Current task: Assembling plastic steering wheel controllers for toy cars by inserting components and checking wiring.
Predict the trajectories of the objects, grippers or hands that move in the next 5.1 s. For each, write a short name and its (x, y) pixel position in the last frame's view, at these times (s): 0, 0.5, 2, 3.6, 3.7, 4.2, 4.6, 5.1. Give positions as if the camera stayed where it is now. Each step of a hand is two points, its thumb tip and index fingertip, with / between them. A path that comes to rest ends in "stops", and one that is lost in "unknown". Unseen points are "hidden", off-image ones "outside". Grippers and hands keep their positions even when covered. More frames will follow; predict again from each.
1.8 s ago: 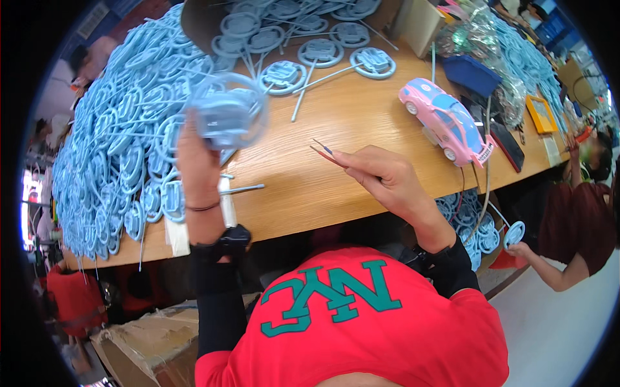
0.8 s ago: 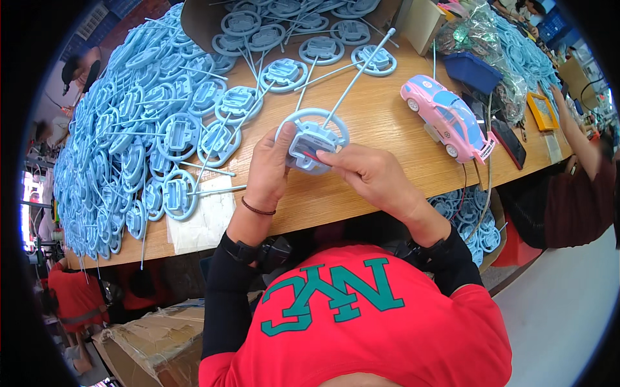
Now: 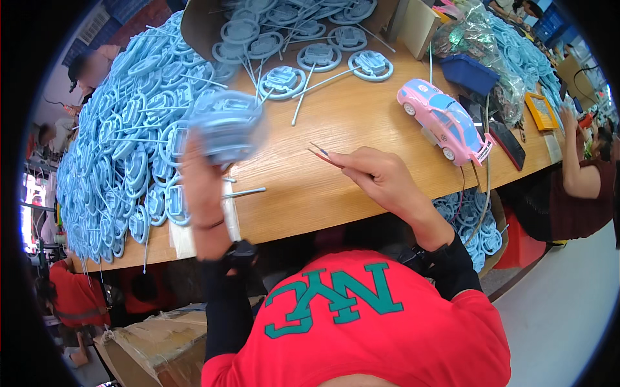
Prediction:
red and black test probe wires: (324, 155) (332, 153) (370, 114) (327, 152) (326, 152) (326, 150) stops
blue steering wheel controller: (281, 82) (281, 82) (310, 108) (321, 143) (319, 144) (321, 141) stops
left hand: (199, 143)/(202, 127) (194, 102)/(200, 88) (292, 107)/(307, 95) (306, 127)/(327, 133) (305, 126)/(327, 133) (303, 126)/(322, 131) (301, 122)/(323, 125) (300, 122)/(322, 123)
right hand: (348, 171)/(333, 156) (353, 168)/(340, 153) (376, 134)/(372, 113) (351, 165)/(335, 150) (350, 165)/(334, 150) (352, 164)/(334, 149) (348, 162)/(331, 149) (345, 162)/(329, 149)

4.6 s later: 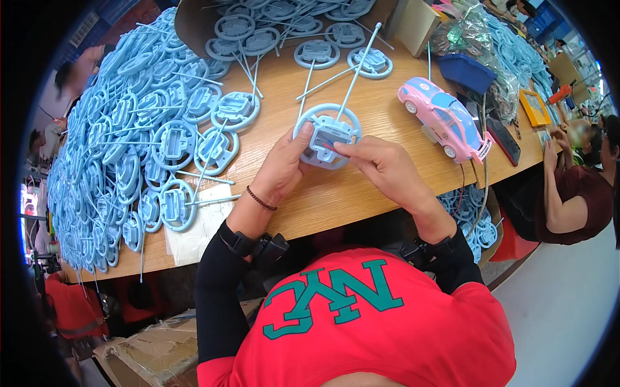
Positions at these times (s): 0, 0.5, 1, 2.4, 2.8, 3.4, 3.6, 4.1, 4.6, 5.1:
blue steering wheel controller: (327, 136) (326, 135) (324, 135) (319, 131) (322, 134) (322, 131) (323, 132) (325, 133) (327, 138) (286, 118)
left hand: (306, 119)/(328, 123) (305, 120)/(327, 121) (300, 120)/(314, 121) (295, 118)/(309, 119) (298, 121)/(313, 120) (298, 120)/(312, 119) (298, 119)/(313, 120) (304, 118)/(325, 121) (306, 121)/(327, 125) (266, 125)/(272, 113)

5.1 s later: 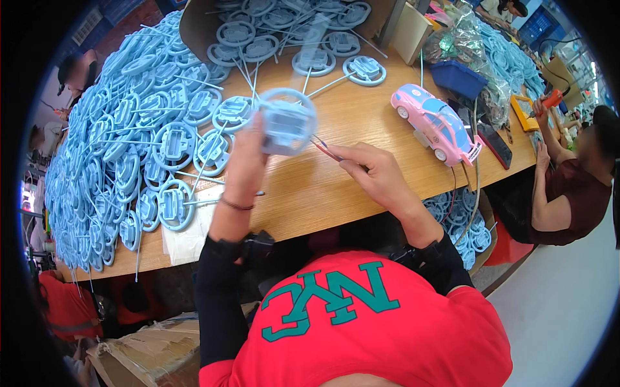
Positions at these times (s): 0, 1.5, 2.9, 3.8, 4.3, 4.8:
red and black test probe wires: (326, 149) (380, 159) (350, 122) (323, 168) (309, 191) (306, 186)
blue steering wheel controller: (364, 70) (348, 120) hidden (286, 170) (297, 181) (295, 174)
blue steering wheel controller: (314, 62) (303, 97) (288, 125) stops
left hand: (266, 127)/(271, 117) (312, 136)/(310, 134) (347, 210)/(321, 183) (266, 181)/(272, 157) (280, 180)/(286, 164) (274, 173)/(284, 160)
right hand: (345, 165)/(333, 150) (388, 179)/(379, 161) (347, 138)/(343, 104) (363, 155)/(349, 132) (338, 191)/(316, 187) (335, 190)/(314, 183)

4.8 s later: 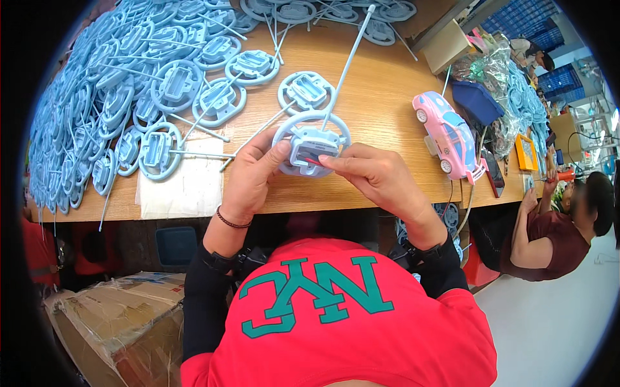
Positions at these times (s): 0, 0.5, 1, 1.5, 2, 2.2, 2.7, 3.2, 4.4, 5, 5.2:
red and black test probe wires: (314, 161) (308, 163) (334, 157) (355, 141) (384, 154) (394, 159) (402, 163) (400, 161) (375, 143) (360, 149) (357, 153)
blue steering wheel controller: (311, 144) (307, 146) (113, 150) hidden hidden hidden hidden hidden (173, 262) hidden hidden
left hand: (284, 138)/(295, 128) (280, 133)/(303, 127) (104, 182)/(89, 164) (73, 333)/(52, 308) (162, 211)/(160, 209) (182, 199)/(181, 193) (197, 198)/(199, 193) (199, 203)/(202, 197) (178, 275)/(169, 276) unknown
right hand: (343, 172)/(324, 160) (337, 176)/(319, 163) (347, 168)/(333, 152) (366, 157)/(358, 137) (386, 171)/(380, 158) (395, 174)/(390, 163) (399, 171)/(398, 169) (397, 174)/(396, 170) (376, 163)/(368, 152) (367, 167)/(358, 159) (366, 175)/(361, 153)

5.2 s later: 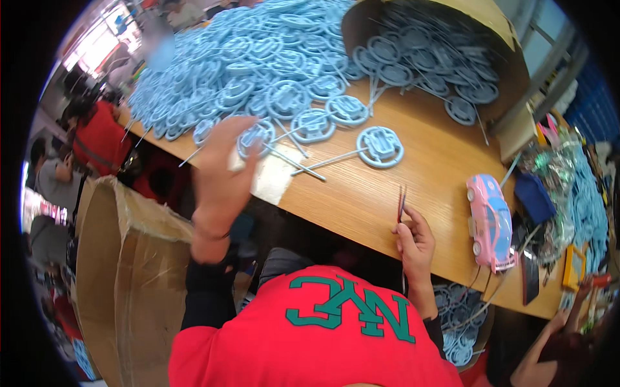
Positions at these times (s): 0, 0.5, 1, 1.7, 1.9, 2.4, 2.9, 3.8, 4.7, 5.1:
red and black test probe wires: (401, 206) (422, 208) (467, 201) (406, 173) (411, 179) (373, 185) (362, 189) (356, 191) (353, 194) (385, 207)
blue steering wheel controller: (380, 146) (394, 163) (432, 192) (374, 153) (355, 153) (359, 166) (367, 180) (361, 184) (304, 142) (108, 247)
left hand: (256, 144)/(251, 121) (389, 183)/(398, 151) (385, 200)/(402, 157) (348, 144)/(360, 143) (336, 143)/(347, 144) (342, 154)/(351, 150) (352, 164)/(360, 161) (346, 165)/(358, 167) (268, 138)/(281, 134) (125, 151)/(136, 116)
right hand: (401, 227)/(405, 208) (413, 220)/(417, 204) (455, 207)/(450, 214) (406, 190)/(404, 189) (408, 198)/(411, 184) (390, 205)/(377, 180) (384, 212)/(369, 193) (374, 215)/(361, 198) (370, 217)/(359, 195) (392, 225)/(390, 207)

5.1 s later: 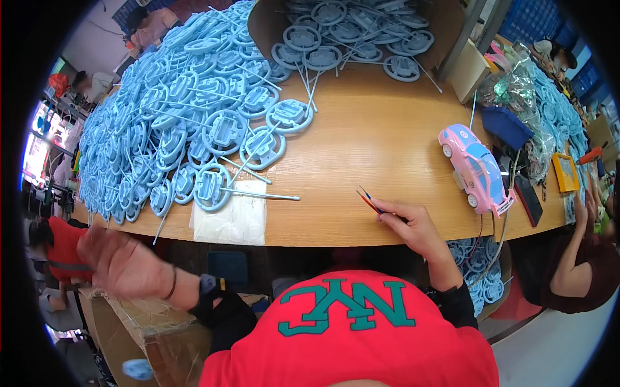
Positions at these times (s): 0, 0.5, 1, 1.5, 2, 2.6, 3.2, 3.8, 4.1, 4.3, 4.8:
red and black test probe wires: (370, 202) (395, 199) (396, 199) (397, 199) (398, 197) (407, 200) (429, 209) (429, 196) (429, 201) (426, 208) (431, 204)
blue steering wheel controller: (289, 116) (293, 113) (185, 60) hidden hidden hidden hidden hidden hidden hidden hidden
blue steering wheel controller: (263, 147) (263, 147) (263, 147) (263, 147) (285, 131) (158, 53) hidden hidden hidden hidden hidden
bunch of blue steering wheel controllers: (321, 57) (321, 57) (321, 57) (321, 57) (321, 57) (321, 57) (321, 57) (335, 82) (359, 98) stops
blue steering wheel controller: (417, 42) (417, 42) (417, 42) (417, 42) (417, 42) (417, 42) (417, 42) (417, 42) (417, 42) (413, 45) (396, 38)
left hand: (98, 272)/(89, 230) (291, 134)/(284, 109) (180, 75)/(170, 71) (279, 154)/(281, 119) (279, 151)/(289, 113) (220, 41)/(213, 26) (328, 28)/(313, 21) (358, 64)/(345, 50) (400, 61)/(392, 52) (431, 47)/(429, 31) (395, 65)/(410, 53)
right hand: (385, 216)/(376, 200) (404, 216)/(399, 197) (404, 216)/(398, 196) (406, 215)/(400, 194) (407, 213)/(402, 193) (414, 216)/(411, 197) (431, 225)/(430, 204) (432, 214)/(431, 193) (431, 218)/(431, 196) (430, 224)/(427, 205) (433, 222)/(432, 203)

